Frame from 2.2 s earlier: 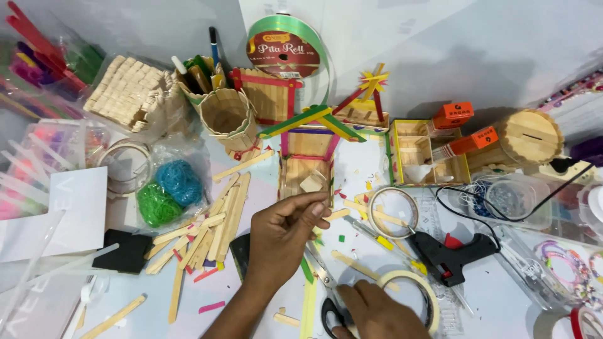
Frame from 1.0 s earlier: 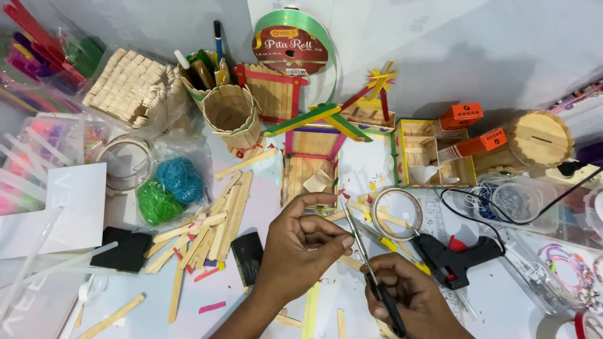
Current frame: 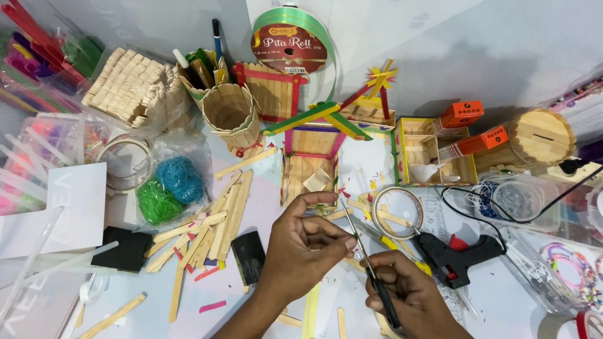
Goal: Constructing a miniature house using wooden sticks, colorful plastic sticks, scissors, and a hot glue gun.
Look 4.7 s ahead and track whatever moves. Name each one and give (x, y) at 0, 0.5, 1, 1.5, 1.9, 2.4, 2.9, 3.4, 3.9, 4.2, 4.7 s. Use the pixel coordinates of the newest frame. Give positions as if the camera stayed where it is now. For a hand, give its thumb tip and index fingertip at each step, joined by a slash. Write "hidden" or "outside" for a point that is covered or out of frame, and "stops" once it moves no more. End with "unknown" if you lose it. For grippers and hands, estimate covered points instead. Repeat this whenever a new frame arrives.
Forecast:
black-handled scissors: (372, 275) (379, 276) (330, 305) (335, 309) stops
thin green stick sliver: (355, 241) (358, 246) (360, 251) (363, 256) (365, 248) (375, 240) (372, 239) (363, 249) (360, 253) (364, 249) (366, 248)
pointed green stick piece: hidden hidden hidden hidden hidden (323, 244) (324, 236) (343, 236) (359, 242) (364, 246) (366, 247)
left hand: (355, 242)/(339, 202) (343, 232)/(337, 201) (340, 228)/(340, 216) (362, 257)/(363, 248) (349, 249)/(356, 232) (298, 239)/(329, 236) (316, 238)/(327, 217) (339, 243)/(336, 214) (352, 248)/(345, 210) (357, 249)/(351, 214) (361, 251)/(355, 217)
right hand: (367, 300)/(368, 266) (371, 305)/(375, 272) (347, 329)/(336, 302) (368, 266)/(366, 258) (374, 257)/(374, 252) (385, 249)/(383, 245) (381, 248)/(381, 244) (372, 254)/(371, 256) (369, 260)/(368, 261) (371, 254)/(374, 257) (373, 252)/(375, 255)

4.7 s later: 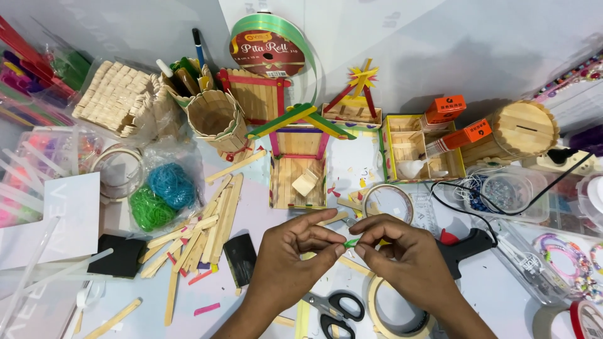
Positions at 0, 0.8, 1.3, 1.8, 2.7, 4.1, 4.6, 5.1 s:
black hot glue gun: (452, 250) (452, 250) (452, 250) (452, 250) (452, 250) (452, 250) (452, 250) (436, 255)
thin green stick sliver: (352, 245) (349, 240) (348, 236) (349, 238) (353, 243) (349, 252) (348, 257) (348, 258)
pointed green stick piece: (350, 243) (348, 239) (344, 233) (346, 238) (351, 241) (338, 230) stops
left hand: (345, 247)/(339, 215) (343, 243)/(328, 207) (338, 236)/(318, 205) (342, 241)/(332, 214) (347, 248)/(337, 220) (334, 237)/(320, 209) (331, 236)/(320, 211) (334, 240)/(323, 215)
right hand: (359, 248)/(361, 251) (356, 243)/(356, 246) (351, 241)/(349, 235) (353, 239)/(354, 240) (356, 244)/(356, 248) (356, 251)/(356, 252) (359, 255)/(357, 252) (468, 266)/(438, 232)

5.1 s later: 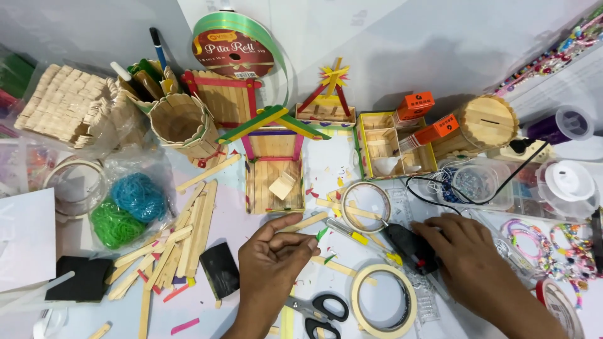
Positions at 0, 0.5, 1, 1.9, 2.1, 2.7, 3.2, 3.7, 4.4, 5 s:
black hot glue gun: (415, 248) (429, 236) (418, 282) (410, 278) (410, 279) (440, 281) (418, 243) (411, 245) (418, 239) (418, 239)
pointed green stick piece: (321, 234) (326, 234) (356, 239) (362, 236) (362, 237) (351, 231) (335, 219) (331, 220) (304, 205) (308, 211)
left hand: (315, 242)/(303, 217) (320, 242)/(309, 217) (351, 244)/(337, 224) (357, 245)/(344, 230) (358, 247)/(343, 230) (346, 240)/(334, 222) (330, 227)/(317, 210) (323, 229)/(311, 210) (300, 218)/(285, 199) (301, 219)/(288, 201)
right hand: (445, 256)/(416, 225) (433, 246)/(422, 221) (425, 277)/(406, 251) (415, 274)/(397, 247) (414, 275)/(396, 247) (447, 272)/(422, 251) (437, 248)/(416, 216) (447, 254)/(417, 220) (345, 268)/(339, 264) (331, 261)/(326, 254)

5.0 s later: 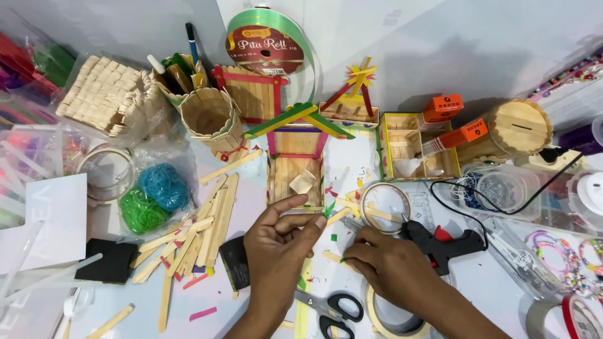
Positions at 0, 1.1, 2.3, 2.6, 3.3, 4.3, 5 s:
thin green stick sliver: (343, 260) (348, 225) stops
pointed green stick piece: (329, 210) (342, 219) (349, 224) stops
left hand: (322, 217)/(309, 199) (334, 226)/(322, 206) (343, 231)/(330, 208) stops
right hand: (348, 261)/(343, 254) (358, 233)/(361, 222) (357, 227)/(360, 218) (357, 227)/(360, 217) (356, 228)/(356, 217) (355, 227)/(355, 217) (356, 227)/(353, 211)

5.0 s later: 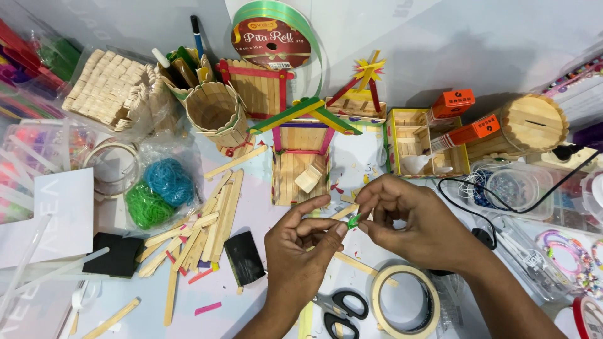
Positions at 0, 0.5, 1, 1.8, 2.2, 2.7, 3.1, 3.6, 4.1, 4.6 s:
thin green stick sliver: (356, 222) (355, 221) (355, 221) (355, 219) (358, 234) (350, 221) (347, 223) (334, 216) (312, 204) (325, 210)
pointed green stick piece: (353, 221) (352, 221) (353, 220) (352, 220) (356, 233) (346, 218) (345, 221) (332, 214) (309, 202) (324, 209)
left hand: (345, 227)/(332, 202) (346, 227)/(332, 203) (347, 227)/(334, 206) (342, 225)/(338, 209) (353, 236)/(356, 238) (344, 224)/(348, 220) (343, 226)/(343, 222) (330, 219)/(330, 214) (309, 206)/(308, 201) (323, 214)/(321, 207)
right hand: (361, 224)/(358, 209) (355, 227)/(361, 231) (353, 226)/(360, 234) (359, 219)/(360, 223) (361, 232)/(364, 237) (350, 237)/(352, 231) (345, 235)/(348, 236) (344, 237)/(343, 234) (341, 236)/(342, 236) (355, 231)/(353, 226)

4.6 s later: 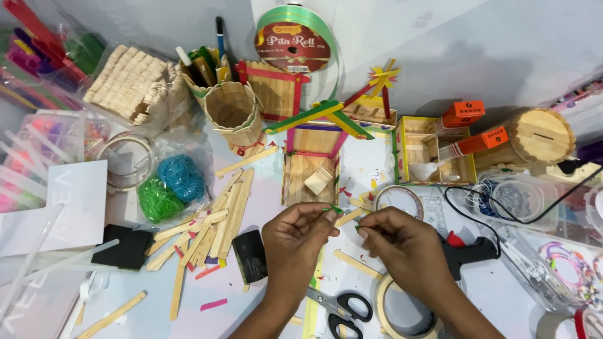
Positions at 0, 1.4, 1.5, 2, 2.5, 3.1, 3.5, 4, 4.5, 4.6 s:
thin green stick sliver: (337, 210) (351, 219) (352, 220) (353, 221) (346, 219) (358, 229) (364, 234) (357, 230) (359, 222) (358, 222)
pointed green stick piece: (336, 209) (350, 218) (350, 219) (351, 220) (345, 218) (356, 227) (362, 233) (355, 228) (357, 220) (356, 220)
small square green stick piece: (358, 229) (359, 219) (360, 219) (364, 218) (346, 287) stops
left hand: (335, 214)/(332, 208) (347, 223)/(346, 218) (348, 223)/(346, 218) (349, 225)/(347, 220) (346, 222)/(342, 216) (354, 231)/(353, 226) (359, 235)/(357, 232) (355, 231)/(352, 226) (360, 234)/(356, 224) (363, 233)/(358, 226)
right hand: (363, 233)/(362, 228) (360, 224)/(364, 223) (361, 224)/(364, 222) (367, 223)/(369, 219) (355, 262)/(349, 263) (366, 231)/(363, 231) (370, 231)/(367, 237) (368, 232)/(364, 231) (369, 226)/(366, 228) (368, 226)/(366, 228)

